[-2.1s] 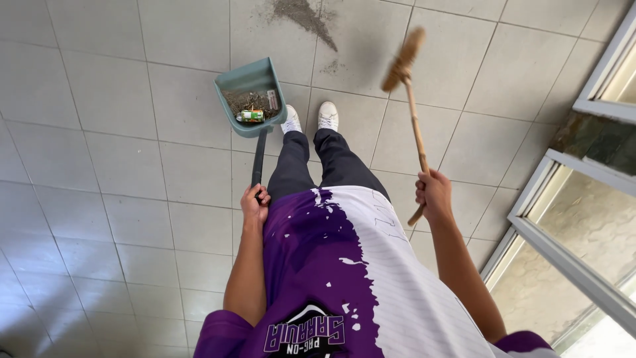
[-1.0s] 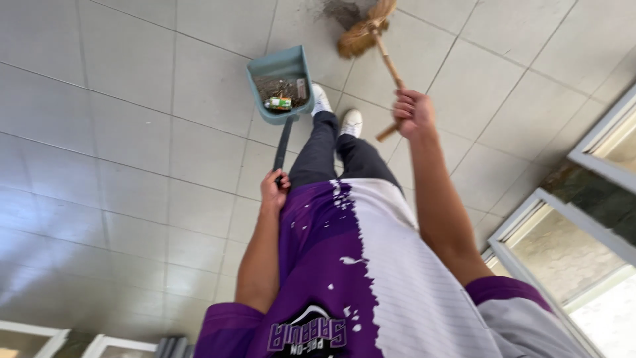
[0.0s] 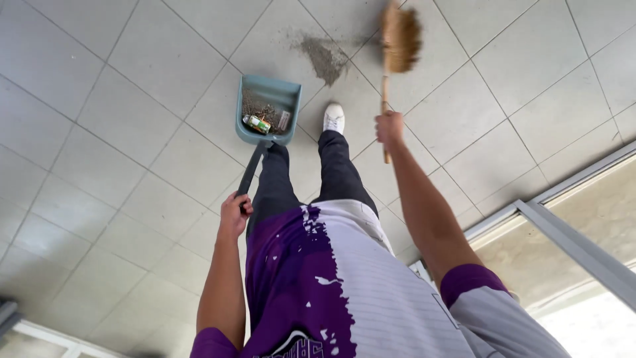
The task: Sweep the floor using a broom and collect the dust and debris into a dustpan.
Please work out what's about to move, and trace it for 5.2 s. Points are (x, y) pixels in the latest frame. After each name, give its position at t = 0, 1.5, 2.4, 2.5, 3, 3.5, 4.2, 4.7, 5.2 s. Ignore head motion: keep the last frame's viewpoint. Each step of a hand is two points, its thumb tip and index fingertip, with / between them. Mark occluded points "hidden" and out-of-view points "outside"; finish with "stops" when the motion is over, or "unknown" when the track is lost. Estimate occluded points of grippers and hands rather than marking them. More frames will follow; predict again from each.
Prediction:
straw broom with wooden handle: (388, 55) (414, 49) outside outside outside outside outside outside (261, 46)
teal long-handled dustpan: (268, 111) (278, 112) (299, 51) (299, 51) (314, 93) (314, 125) (295, 120) (294, 100) (331, 104)
left hand: (247, 195)/(240, 192) (272, 189)/(267, 189) (315, 160)/(315, 162) (319, 158)/(319, 160) (334, 170)/(333, 174) (345, 189)/(339, 190) (349, 176)/(344, 177) (377, 142)/(375, 145) (413, 133)/(407, 137)
right hand: (383, 110)/(382, 120) (443, 138)/(450, 147) outside (430, 18)/(424, 16) (521, 52)/(520, 45) (413, 22)/(419, 25) outside outside (338, 1)/outside

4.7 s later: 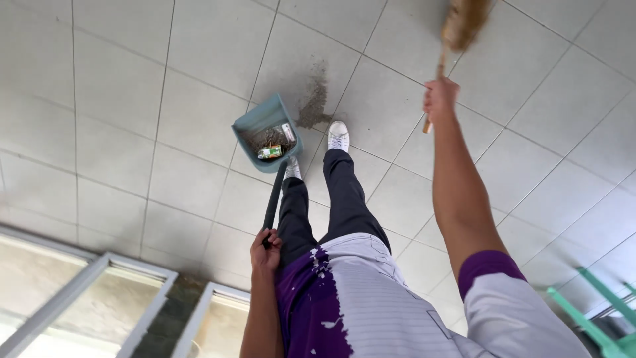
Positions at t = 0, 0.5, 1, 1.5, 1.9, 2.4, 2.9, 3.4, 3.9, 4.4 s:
straw broom with wooden handle: (447, 45) (301, 96) (323, 150) (356, 112) (327, 124) (297, 198) (306, 161) (298, 204) (397, 204) (268, 193)
teal long-handled dustpan: (267, 136) (279, 170) (288, 195) (287, 184) (289, 182) (290, 181) (285, 185) (280, 214) (246, 249) (192, 227)
left hand: (267, 228)/(264, 228) (288, 248)/(282, 244) (298, 247)/(295, 244) (299, 233)/(297, 232) (302, 231)/(301, 231) (304, 228)/(299, 226) (302, 232)/(305, 236) (298, 265)/(294, 269) (275, 304)/(272, 308) (220, 288)/(217, 290)
right hand: (428, 83)/(432, 87) (356, 155)/(357, 147) (401, 213)/(398, 198) (405, 172)/(410, 161) (360, 180)/(361, 168) (372, 230)/(364, 217) (356, 214)/(351, 199) (391, 254)/(389, 240) (401, 218)/(402, 216) (293, 219)/(293, 217)

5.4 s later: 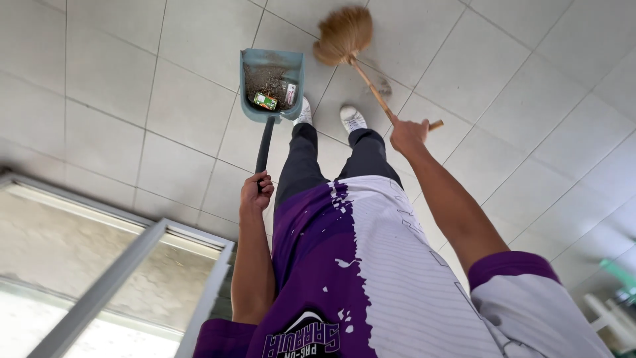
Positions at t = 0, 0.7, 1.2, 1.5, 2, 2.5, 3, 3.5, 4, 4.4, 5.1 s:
straw broom with wooden handle: (354, 64) (343, 77) (400, 129) (463, 132) (459, 134) (385, 164) (424, 159) (397, 169) (298, 161) (374, 145) (443, 157)
teal long-handled dustpan: (271, 87) (268, 87) (294, 117) (328, 130) (341, 148) (315, 178) (323, 182) (323, 181) (296, 204) (296, 197) (332, 170)
left hand: (266, 172)/(260, 175) (245, 160)/(238, 162) (275, 187)/(267, 189) (295, 193)/(289, 195) (300, 215)/(293, 215) (287, 230)/(283, 230) (300, 234)/(296, 234) (307, 251)/(301, 252) (300, 274)/(293, 275) (300, 266)/(294, 266) (315, 237)/(309, 234)
right hand: (401, 130)/(394, 117) (390, 156)/(388, 154) (427, 194)/(425, 191) (475, 224)/(469, 224) (437, 182)/(432, 179) (405, 230)/(401, 228) (434, 222)/(418, 225) (412, 206)/(409, 208) (354, 186)/(352, 178) (426, 191)/(425, 182) (451, 174)/(450, 173)

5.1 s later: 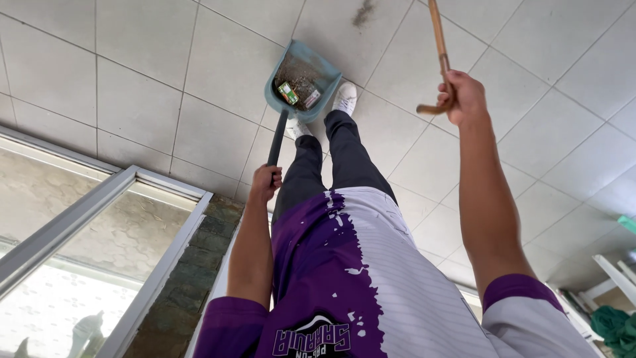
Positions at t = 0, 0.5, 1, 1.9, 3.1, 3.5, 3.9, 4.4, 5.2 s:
straw broom with wooden handle: (441, 48) (388, 51) (392, 46) (405, 51) (408, 59) (488, 59) (506, 63) (456, 68) (432, 54)
teal long-handled dustpan: (301, 83) (312, 98) (297, 99) (279, 99) (320, 52) (339, 43) (355, 48) (355, 46) (349, 46)
left hand: (281, 169)/(274, 165) (285, 177)/(278, 175) (275, 183)/(268, 182) (265, 180)/(258, 180) (276, 123)/(272, 120) (295, 115)/(291, 112) (309, 108)/(305, 106) (313, 108)/(309, 108) (310, 118)/(306, 118)
right hand: (450, 72)/(450, 72) (399, 129)/(394, 132) (428, 136)/(427, 128) (462, 136)/(463, 123) (417, 114)/(413, 114) (508, 161)/(502, 159) (488, 119)/(478, 124) (445, 88)/(452, 84) (435, 146)/(440, 133)

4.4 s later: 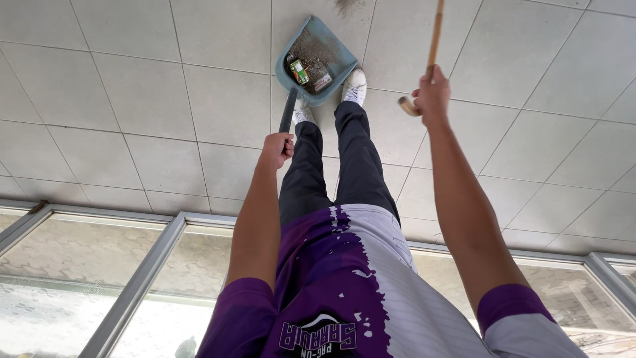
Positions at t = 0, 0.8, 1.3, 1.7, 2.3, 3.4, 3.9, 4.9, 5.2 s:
straw broom with wooden handle: (434, 45) (388, 53) (330, 84) outside (390, 33) (344, 124) (362, 3) (376, 132) (360, 60)
teal long-handled dustpan: (314, 62) (312, 60) (310, 61) (287, 75) (284, 118) (350, 142) (370, 137) (366, 131) (368, 141)
left hand: (292, 137)/(287, 139) (296, 143)/(292, 144) (291, 149)/(289, 153) (304, 215)/(299, 207) (372, 239)/(362, 230) (477, 215)/(461, 210) (466, 187)/(462, 185) (432, 158)/(439, 161) (446, 173)/(448, 174)
right hand: (427, 71)/(436, 62) (420, 152)/(425, 134) (403, 172)/(404, 157) (475, 142)/(482, 117) (501, 99)/(505, 70) (475, 86)/(450, 72) (423, 9)/outside (495, 88)/(475, 76) (449, 37)/(427, 12)

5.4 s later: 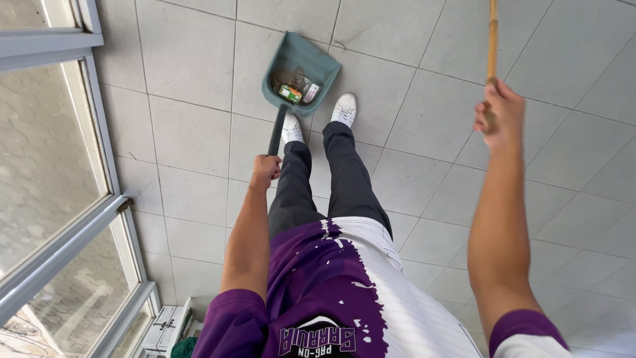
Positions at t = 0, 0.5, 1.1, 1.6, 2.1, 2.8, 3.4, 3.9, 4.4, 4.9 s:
straw broom with wooden handle: (492, 50) (315, 102) (438, 59) (388, 82) (234, 118) (272, 53) (218, 152) (217, 96) (240, 134) (228, 212)
teal long-handled dustpan: (299, 76) (280, 89) (256, 86) (200, 115) (193, 201) (204, 168) (218, 154) (216, 156) (204, 205) (218, 260)
left hand: (277, 160)/(278, 161) (267, 160)/(268, 163) (252, 234)/(249, 223) (260, 237)/(255, 233) (255, 246)/(253, 251) (247, 236)/(246, 234) (246, 207)/(246, 205) (248, 210)/(250, 212) (255, 257)/(256, 255) (270, 282)/(270, 283)
right hand: (485, 91)/(486, 84) (349, 179)/(350, 169) (451, 165)/(461, 151) (384, 124)/(382, 125) (300, 135)/(294, 139) (300, 78)/(301, 87) (290, 173)/(290, 161) (275, 138)/(274, 128) (329, 190)/(332, 185) (245, 194)/(242, 205)

